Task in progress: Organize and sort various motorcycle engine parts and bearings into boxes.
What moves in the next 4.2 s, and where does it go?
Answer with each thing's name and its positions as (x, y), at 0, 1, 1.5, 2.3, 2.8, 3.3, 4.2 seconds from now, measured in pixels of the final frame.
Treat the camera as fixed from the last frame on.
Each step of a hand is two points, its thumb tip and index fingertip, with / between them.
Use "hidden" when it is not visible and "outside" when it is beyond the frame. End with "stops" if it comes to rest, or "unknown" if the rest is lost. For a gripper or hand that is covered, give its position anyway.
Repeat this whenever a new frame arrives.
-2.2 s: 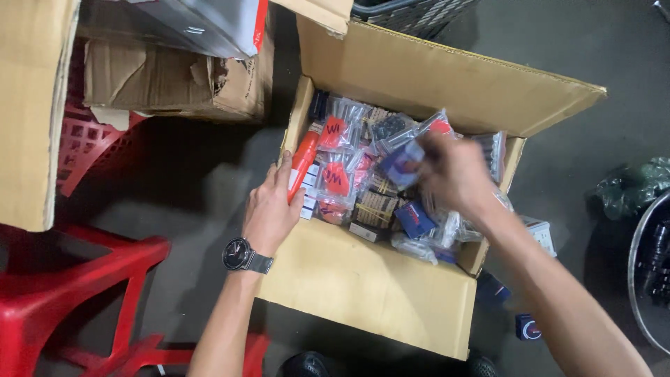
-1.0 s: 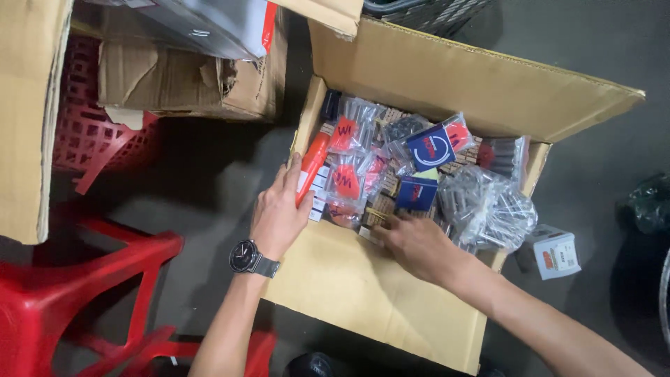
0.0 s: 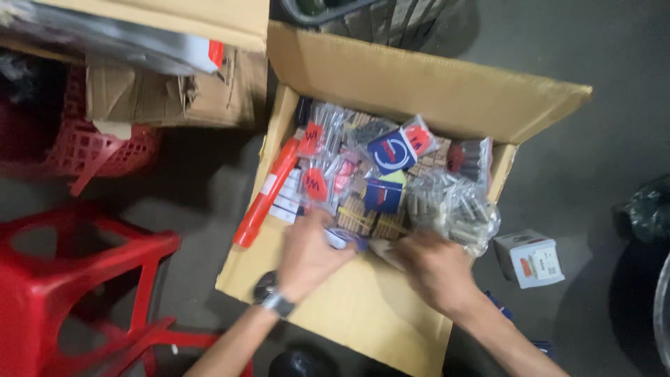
red plastic tube: (268, 192) (268, 192) (276, 186) (428, 190) (480, 188) (433, 180) (416, 188)
small blue bearing box with white label: (343, 240) (380, 266) (382, 256) (386, 240) stops
small clear plastic parts bag: (385, 251) (392, 262) (401, 262) (416, 263) stops
left hand: (353, 243)/(329, 219) (379, 287)/(368, 279) (270, 220)/(251, 200) (358, 270)/(344, 241) (343, 246)/(332, 229) stops
right hand: (398, 256)/(396, 251) (416, 281)/(412, 263) (319, 209)/(324, 180) (408, 182)/(414, 174) (477, 173)/(483, 175) (432, 166)/(458, 176) (322, 164)/(333, 111)

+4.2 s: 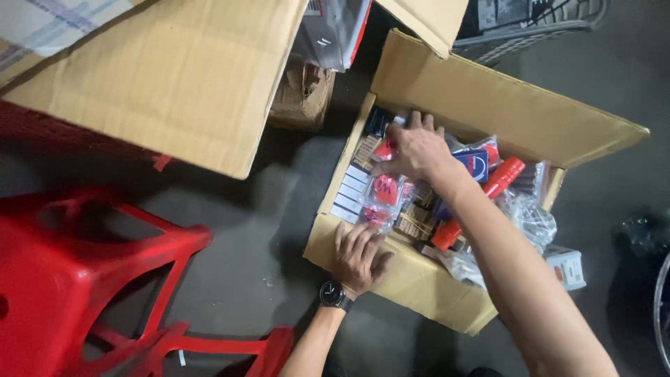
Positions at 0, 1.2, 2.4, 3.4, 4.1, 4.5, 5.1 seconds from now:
small blue bearing box with white label: hidden (405, 130) (405, 130) hidden (435, 350) outside outside
bag of metal pins with red W label: (389, 147) (379, 188) (478, 203) hidden (507, 215) stops
bag of metal pins with red W label: (386, 188) (375, 196) (483, 232) (476, 252) stops
left hand: (390, 254)/(380, 237) (390, 255)/(377, 236) (391, 252)/(373, 228) (375, 236)/(370, 225) (384, 327)/(407, 320) outside outside
right hand: (376, 175)/(391, 129) (386, 190)/(375, 172) (469, 244)/(511, 185) (394, 145)/(393, 127) (440, 343)/(449, 321) outside outside

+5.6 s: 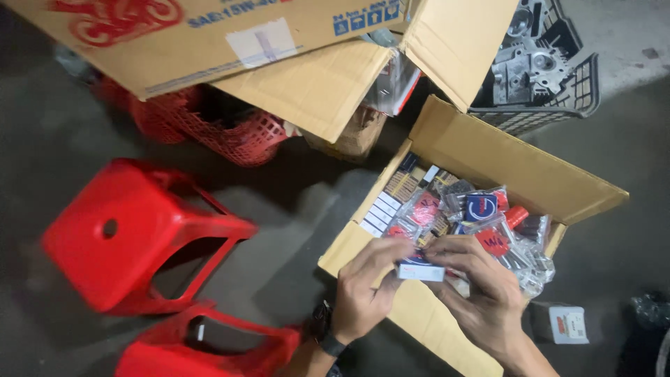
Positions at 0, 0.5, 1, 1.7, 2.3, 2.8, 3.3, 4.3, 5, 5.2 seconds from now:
small blue bearing box with white label: (420, 268) (386, 207) (386, 209) (378, 208) (376, 208) (380, 211) (384, 217) (373, 221) (399, 267) (404, 291)
small blue bearing box with white label: (430, 174) (430, 174) (424, 172) (414, 168) (415, 192) (411, 199) (388, 211) (371, 219) (399, 262) (402, 283)
small blue bearing box with white label: (411, 164) (411, 164) (411, 164) (411, 164) (411, 164) (411, 164) (411, 164) hidden (423, 246) (428, 262)
left hand: (399, 268)/(407, 245) (381, 214)/(379, 205) (381, 217)/(380, 208) (376, 215)/(371, 204) (374, 218)/(370, 208) (375, 220)/(374, 209) (374, 225)/(369, 212) (355, 207)/(372, 207) (398, 237)/(417, 229) (408, 262)/(422, 245)
right hand: (434, 276)/(436, 256) (428, 186)/(429, 172) (418, 177)/(421, 174) (426, 178)/(426, 166) (424, 207)/(424, 185) (415, 224)/(417, 192) (389, 229)/(389, 202) (416, 182)/(414, 176) (432, 249)/(431, 236) (438, 266)/(438, 251)

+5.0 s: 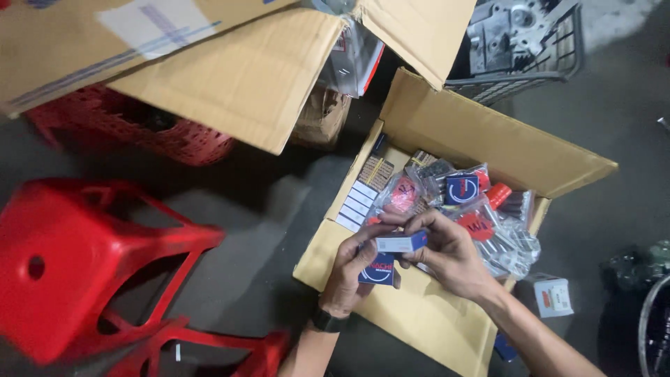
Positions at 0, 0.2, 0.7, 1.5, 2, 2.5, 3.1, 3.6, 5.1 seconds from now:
small blue bearing box with white label: (375, 274) (382, 300) (393, 348) (381, 344) (408, 372) outside (380, 305) (343, 261) (405, 362)
small blue bearing box with white label: (376, 267) (380, 291) (394, 339) (382, 337) (408, 363) (413, 371) (382, 299) (343, 258) (406, 357)
small blue bearing box with white label: (401, 243) (408, 263) (418, 283) (392, 310) (428, 326) (431, 332) (387, 283) (343, 252) (402, 345)
small blue bearing box with white label: (379, 145) (379, 145) (379, 145) (379, 145) (379, 145) (379, 145) (379, 145) hidden (434, 312)
left hand: (372, 240)/(393, 227) (384, 268)/(399, 246) (390, 311)/(409, 296) (372, 313)/(384, 285) (399, 335)/(414, 306) (402, 348)/(419, 311) (375, 274)/(388, 261) (338, 254)/(345, 238) (406, 333)/(418, 306)
right hand: (410, 248)/(408, 233) (417, 266)/(417, 251) (431, 298)/(418, 261) (425, 343)/(426, 322) (443, 347)/(446, 322) (440, 351)/(441, 322) (393, 331)/(383, 295) (393, 161)/(380, 150) (442, 342)/(447, 320)

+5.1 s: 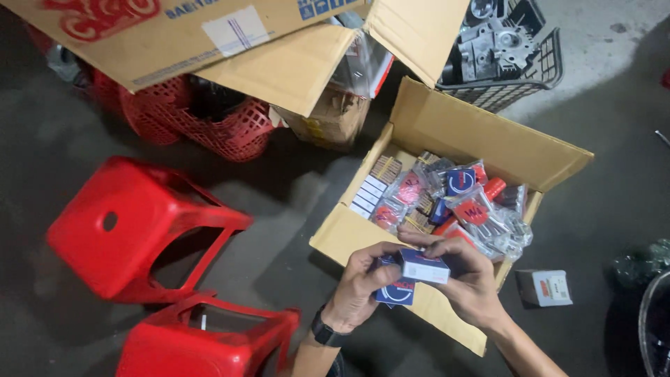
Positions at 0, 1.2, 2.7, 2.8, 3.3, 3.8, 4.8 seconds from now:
small blue bearing box with white label: (394, 295) (397, 295) (395, 253) (396, 254) (489, 280) (543, 337) (541, 347)
small blue bearing box with white label: (395, 291) (395, 289) (400, 252) (402, 252) (487, 276) (542, 336) (544, 349)
small blue bearing box with white label: (393, 285) (397, 283) (406, 252) (408, 252) (490, 272) (545, 335) (549, 350)
small blue bearing box with white label: (423, 267) (446, 258) (416, 254) (416, 254) (491, 268) (547, 334) (553, 352)
small blue bearing box with white label: outside outside outside outside outside outside (441, 301)
left hand: (394, 269)/(407, 254) (390, 268)/(402, 262) (387, 236)/(402, 225) (387, 237)/(404, 227) (469, 250)/(478, 229) (487, 291)/(485, 266) (423, 304)/(445, 289)
right hand: (424, 277)/(428, 259) (434, 227)/(416, 233) (401, 276)/(424, 234) (401, 276)/(421, 237) (463, 296)/(481, 256) (532, 355)/(546, 325) (439, 328)/(455, 295)

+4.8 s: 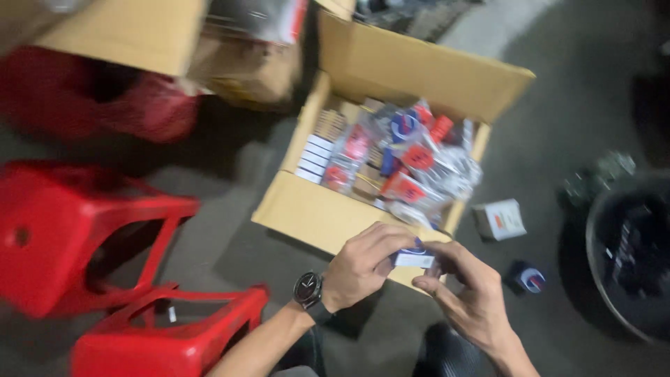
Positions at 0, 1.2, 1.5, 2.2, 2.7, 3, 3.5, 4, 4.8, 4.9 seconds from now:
small blue bearing box with white label: (415, 256) (540, 285) stops
small bag of metal pins with red label: (337, 176) (337, 176) (337, 176) (337, 176) (337, 176) (337, 176) (384, 113) (309, 192) (295, 181) (294, 176)
small bag of metal pins with pink label: (356, 143) (356, 143) (356, 143) (356, 143) (356, 143) (356, 143) (356, 143) (343, 153) (300, 180) (299, 176)
clear bag of metal pins: hidden hidden hidden hidden hidden hidden hidden hidden (344, 113) (323, 136)
left hand: (395, 262)/(416, 245) (392, 230)/(397, 196) (354, 215)/(353, 190) (323, 229)/(323, 191) (323, 229)/(314, 195) (324, 219)/(314, 197) (317, 207)/(315, 196) (317, 191)/(308, 185) (291, 182)/(292, 173) (292, 177)/(294, 167)
right hand: (415, 282)/(430, 246) (537, 293)/(558, 282) (469, 289)/(484, 267) (469, 242)/(490, 217) (334, 185)/(339, 166) (324, 188)/(336, 167) (381, 112)/(393, 88) (333, 152)/(334, 141) (354, 115)/(351, 103) (333, 132)/(334, 124)

